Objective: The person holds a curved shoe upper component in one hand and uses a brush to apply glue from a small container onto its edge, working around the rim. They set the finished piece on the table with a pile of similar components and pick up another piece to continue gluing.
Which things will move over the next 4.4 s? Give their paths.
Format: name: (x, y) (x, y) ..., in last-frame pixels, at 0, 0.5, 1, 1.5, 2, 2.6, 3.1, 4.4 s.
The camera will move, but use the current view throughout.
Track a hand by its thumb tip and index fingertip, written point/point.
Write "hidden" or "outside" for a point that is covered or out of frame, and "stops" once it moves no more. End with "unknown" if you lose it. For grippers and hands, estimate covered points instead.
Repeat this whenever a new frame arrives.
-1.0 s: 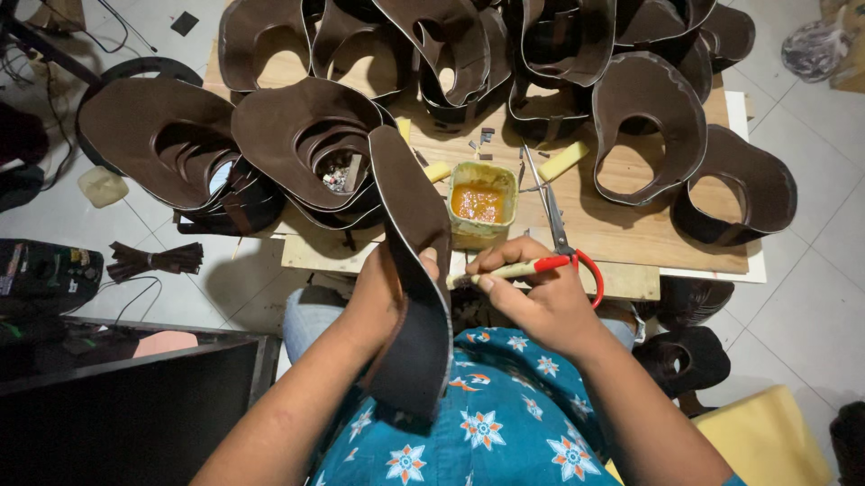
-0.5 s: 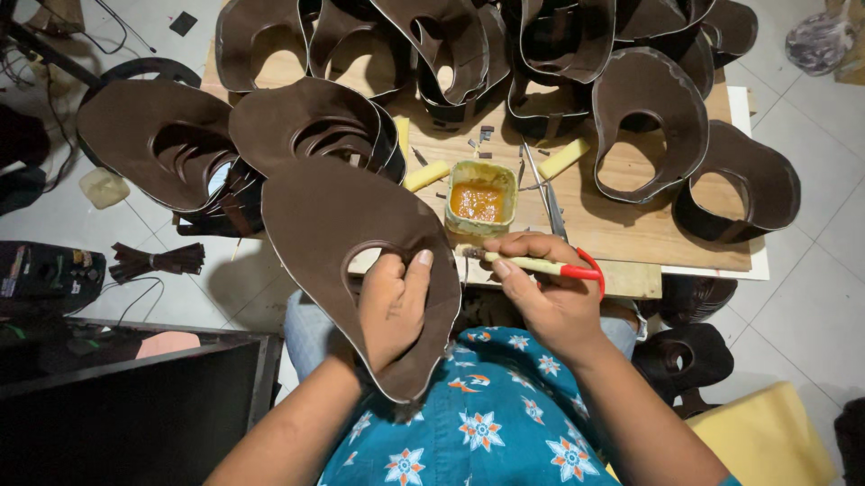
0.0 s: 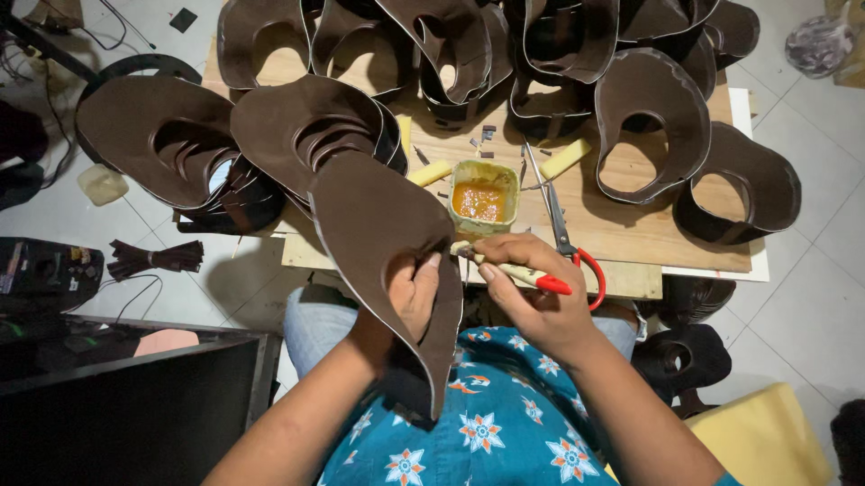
brown and black shoe upper: (389, 270) (385, 295) (389, 321) (400, 309) (422, 349) (400, 321) (390, 326) (395, 320)
red-tipped glue brush: (515, 270) (519, 277) (528, 272) (521, 273) (537, 209) (491, 189) (528, 178) (494, 259)
left hand: (435, 257)/(437, 243) (432, 277)/(434, 248) (439, 280)/(437, 253) (439, 275)/(443, 244) (433, 283)/(434, 265) (429, 304)/(423, 277) (410, 277)/(414, 256) (418, 262)/(430, 244)
right hand: (488, 277)/(490, 259) (492, 283)/(496, 267) (499, 277)/(504, 261) (490, 279)/(494, 260) (525, 218)/(520, 203) (473, 196)/(478, 185) (520, 184)/(519, 172) (470, 276)/(473, 266)

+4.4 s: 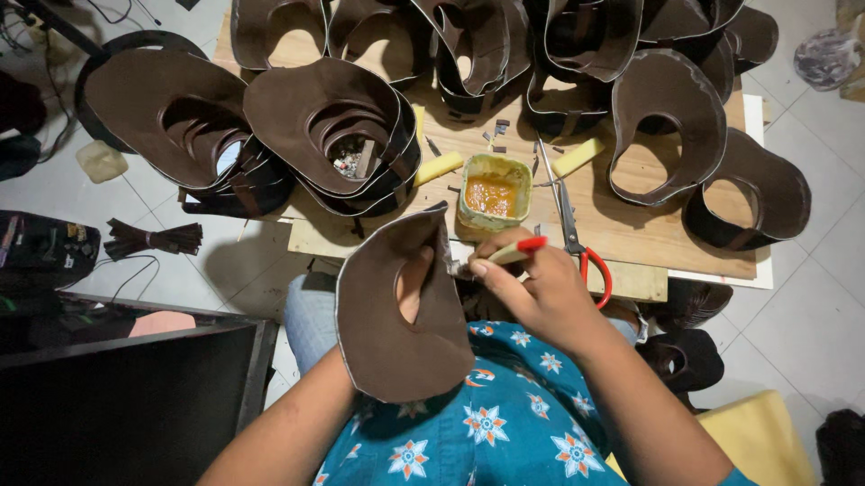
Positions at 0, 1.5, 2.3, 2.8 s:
brown and black shoe upper: (401, 311) (413, 331) (381, 336) (400, 329)
red-tipped glue brush: (506, 254) (505, 276) (518, 190) (553, 181)
left hand: (427, 253)/(439, 236) (425, 240)/(417, 216) (416, 261)/(407, 230) (413, 262)/(406, 224)
right hand: (481, 270)/(484, 259) (485, 288)/(488, 282) (502, 191)/(511, 180) (545, 191)/(554, 168)

